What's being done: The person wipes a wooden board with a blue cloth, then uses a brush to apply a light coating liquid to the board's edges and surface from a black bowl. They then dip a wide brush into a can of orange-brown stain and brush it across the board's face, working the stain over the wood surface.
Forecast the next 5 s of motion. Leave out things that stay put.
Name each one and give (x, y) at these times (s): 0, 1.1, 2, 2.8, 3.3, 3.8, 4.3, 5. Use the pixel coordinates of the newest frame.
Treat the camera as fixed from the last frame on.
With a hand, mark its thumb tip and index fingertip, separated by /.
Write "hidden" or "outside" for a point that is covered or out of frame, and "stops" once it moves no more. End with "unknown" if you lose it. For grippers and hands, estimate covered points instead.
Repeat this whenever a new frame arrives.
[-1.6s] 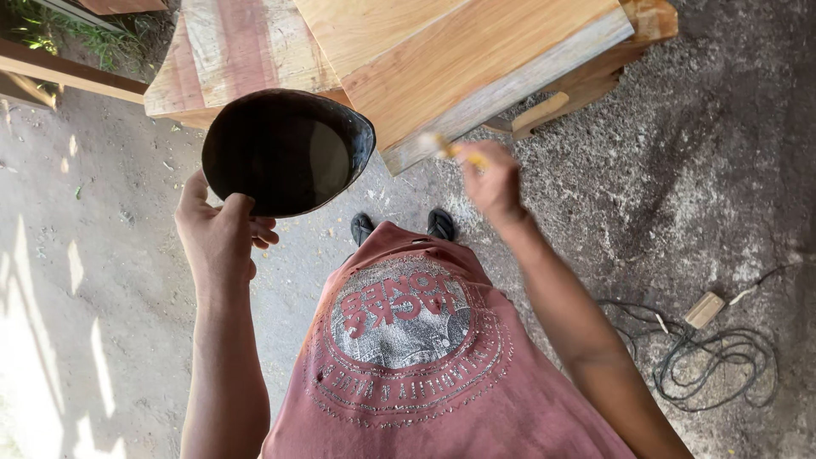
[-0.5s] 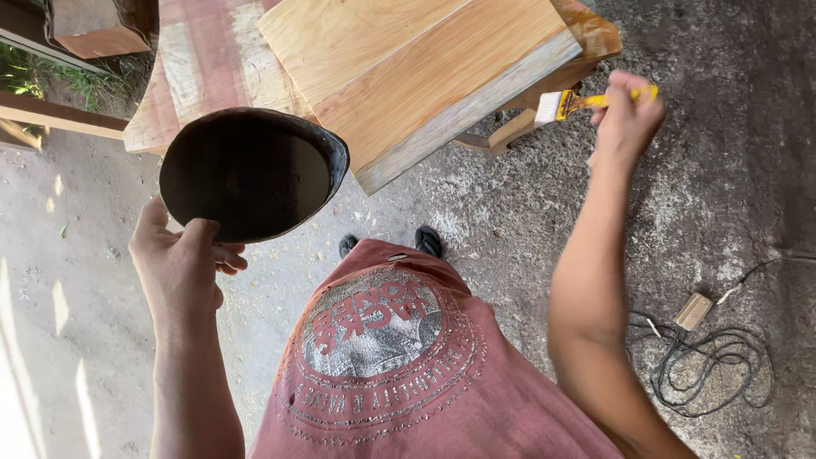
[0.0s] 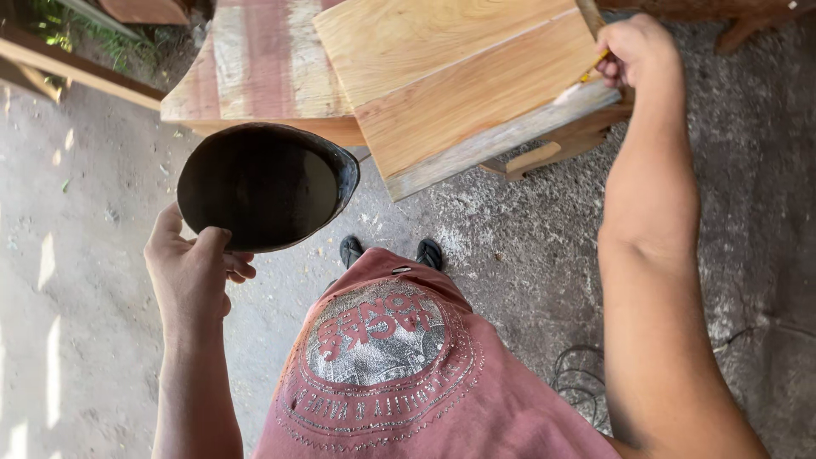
black bowl-like can with yellow-green label: (267, 187) (269, 164) (307, 148) (257, 168) (244, 188) (221, 203) (222, 212) (237, 212)
yellow-handled brush with white bristles: (587, 75) (586, 121) (631, 139) (430, 205) (554, 161) (485, 180) (435, 184) (372, 201)
left hand: (217, 233)/(212, 206) (221, 205)/(215, 183) (249, 186)/(248, 156) (218, 202)/(209, 193) (201, 227)/(199, 207) (182, 235)/(182, 219) (180, 243)/(182, 218) (194, 240)/(186, 210)
right hand: (592, 42)/(594, 50) (601, 91)/(601, 84) (640, 132)/(640, 124) (436, 215)/(434, 210) (552, 164)/(556, 141) (490, 180)/(492, 173) (452, 177)/(457, 175) (369, 201)/(366, 193)

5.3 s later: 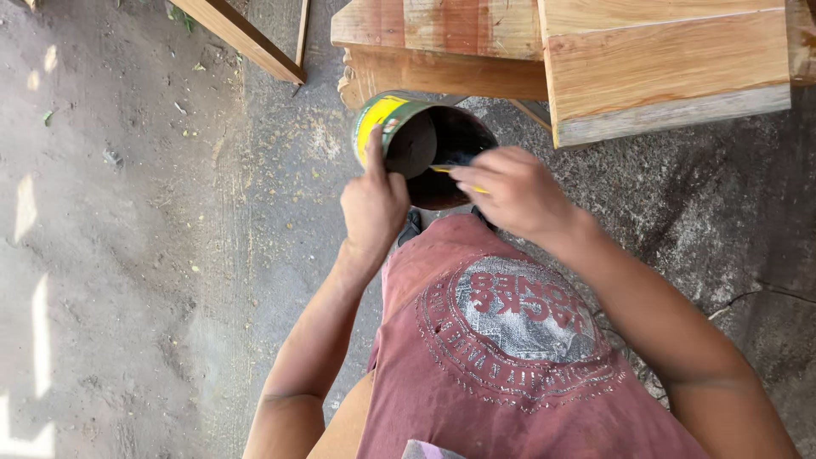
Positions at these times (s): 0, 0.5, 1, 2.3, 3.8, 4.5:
black bowl-like can with yellow-green label: (421, 150) (462, 155) (458, 156) (432, 158) (423, 152) (396, 149)
yellow-handled brush with white bristles: (459, 176) (510, 164) (592, 162) (776, 117) (635, 181) (571, 200)
left hand: (390, 177)/(370, 128) (424, 171)/(413, 124) (408, 169)/(398, 124) (386, 181)/(378, 136) (374, 174)/(371, 129) (343, 169)/(343, 126)
right hand: (473, 194)/(467, 182) (518, 170)/(518, 158) (609, 165)/(609, 156) (804, 101)/(807, 96) (651, 195)/(648, 191) (571, 217)/(572, 207)

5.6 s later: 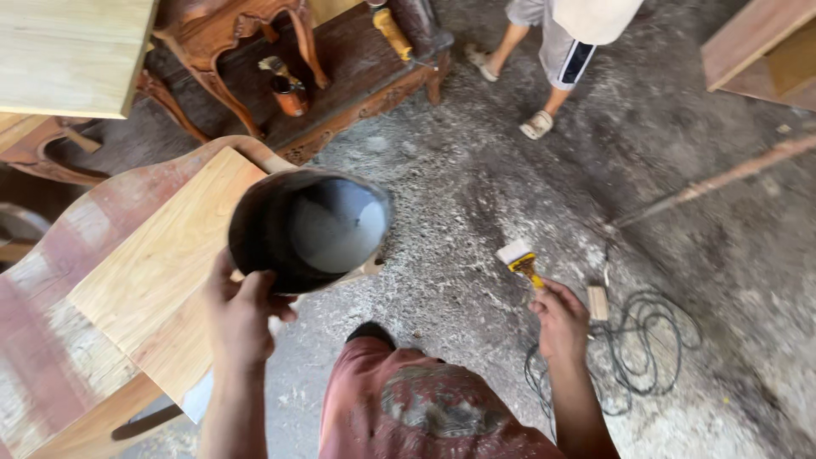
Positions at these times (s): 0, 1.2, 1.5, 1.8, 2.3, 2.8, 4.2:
black bowl-like can with yellow-green label: (310, 231) (366, 68) (360, 52) (359, 27) outside (343, 18) (328, 20)
yellow-handled brush with white bristles: (527, 269) hidden hidden outside outside outside outside
left hand: (266, 270)/(261, 245) (363, 64)/(343, 51) (348, 44)/(322, 34) (338, 11)/(315, 7) outside outside/(315, 13) outside

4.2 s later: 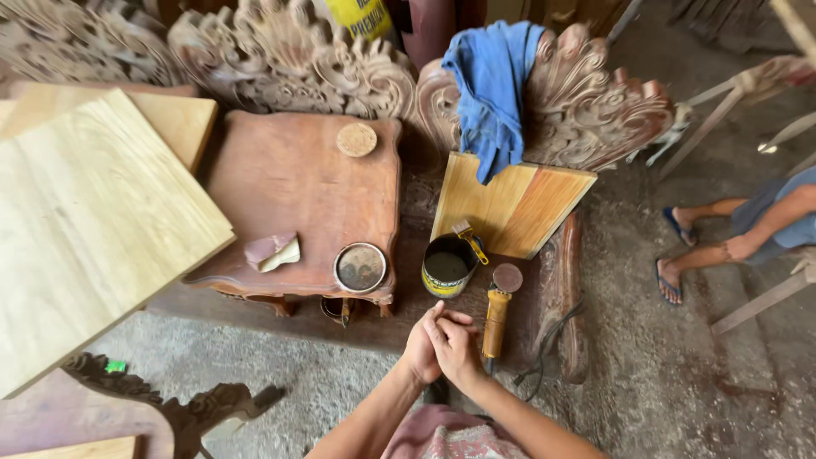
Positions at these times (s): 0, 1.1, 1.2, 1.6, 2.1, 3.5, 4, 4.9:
wooden board with gray edge strip: (83, 450) (83, 450) (83, 450) (83, 450) (83, 450) (83, 450) outside outside
left hand: (438, 305)/(462, 318) outside outside outside outside outside outside outside
right hand: (430, 319)/(431, 324) outside outside outside outside outside outside/(170, 456) outside

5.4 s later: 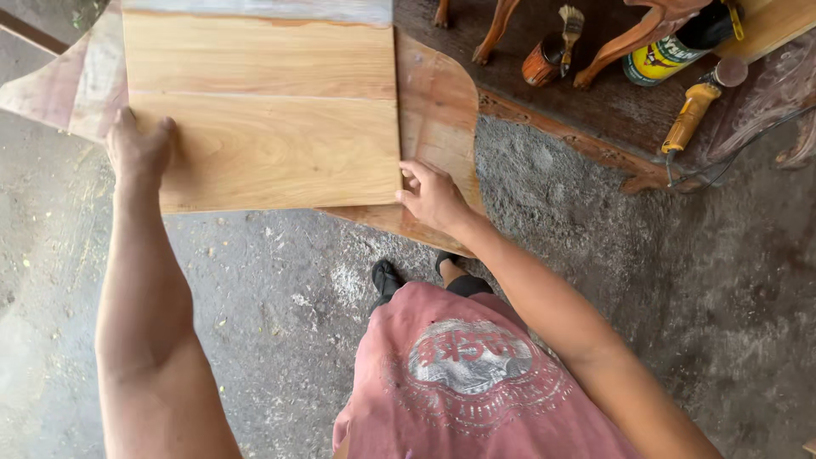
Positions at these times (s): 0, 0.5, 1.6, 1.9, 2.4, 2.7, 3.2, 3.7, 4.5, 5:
wooden board with gray edge strip: (261, 99) (284, 105) stops
orange-brown stain can: (544, 61) (545, 62) (561, 143) (497, 148) (280, 123) (278, 122) (316, 135) (315, 146) (306, 146) (299, 147)
wide stained brush with orange-black handle: (569, 38) (570, 42) (594, 104) (539, 99) (279, 76) (270, 70) (314, 104) (404, 147) (316, 147) (365, 150)
left hand: (175, 107)/(143, 104) (405, 205)/(393, 181) (423, 196)/(402, 157) (379, 210)/(358, 156) (299, 193)/(238, 141) (296, 173)/(233, 123) (306, 179)/(263, 105) (309, 188)/(262, 111) (306, 189)/(261, 107) (301, 187)/(259, 107)
right hand: (404, 189)/(409, 155) (535, 48)/(588, 26) (554, 146)/(621, 90) (477, 159)/(550, 80) (250, 154)/(267, 52) (233, 142)/(263, 51) (290, 152)/(302, 123) (382, 125)/(394, 140) (257, 137)/(268, 127) (322, 126)/(335, 130)

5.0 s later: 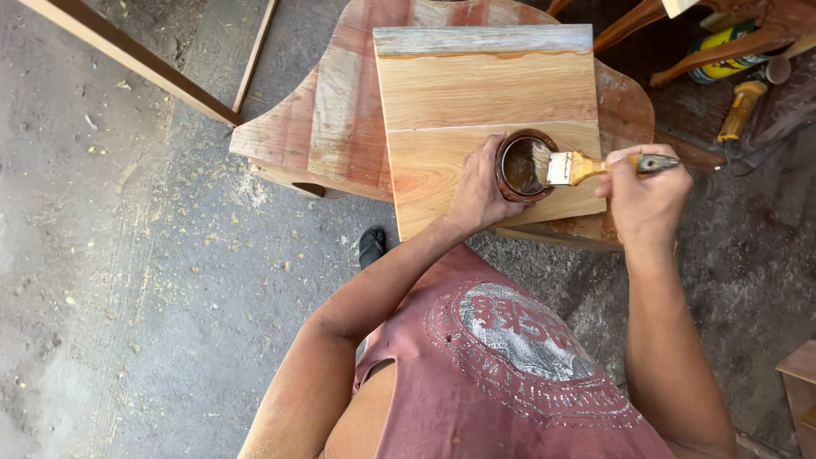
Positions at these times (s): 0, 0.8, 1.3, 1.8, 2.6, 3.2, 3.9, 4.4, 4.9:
wooden board with gray edge strip: (490, 128) (490, 128) (490, 128) (490, 128) (490, 128) (493, 158) (495, 191) (490, 199) (471, 209)
orange-brown stain can: (527, 167) (405, 151) (324, 171) (319, 121) stops
wide stained brush with orange-black handle: (589, 167) (534, 173) (535, 161) (567, 158) (520, 205) (576, 281) (578, 318) (556, 320) (482, 300)
left hand: (527, 203)/(499, 133) (427, 192)/(369, 126) (360, 201)/(283, 152) (356, 154)/(277, 106) (355, 216)/(326, 200) (416, 231)/(411, 222) (388, 226)/(363, 176) (381, 228)/(366, 179) (343, 227)/(344, 209)
right hand: (615, 155)/(621, 158) (533, 170)/(538, 164) (527, 157)/(528, 155) (554, 157)/(554, 157) (519, 208)/(521, 203) (577, 278)/(585, 272) (589, 320)/(586, 316) (561, 319)/(550, 315) (475, 304)/(474, 302)

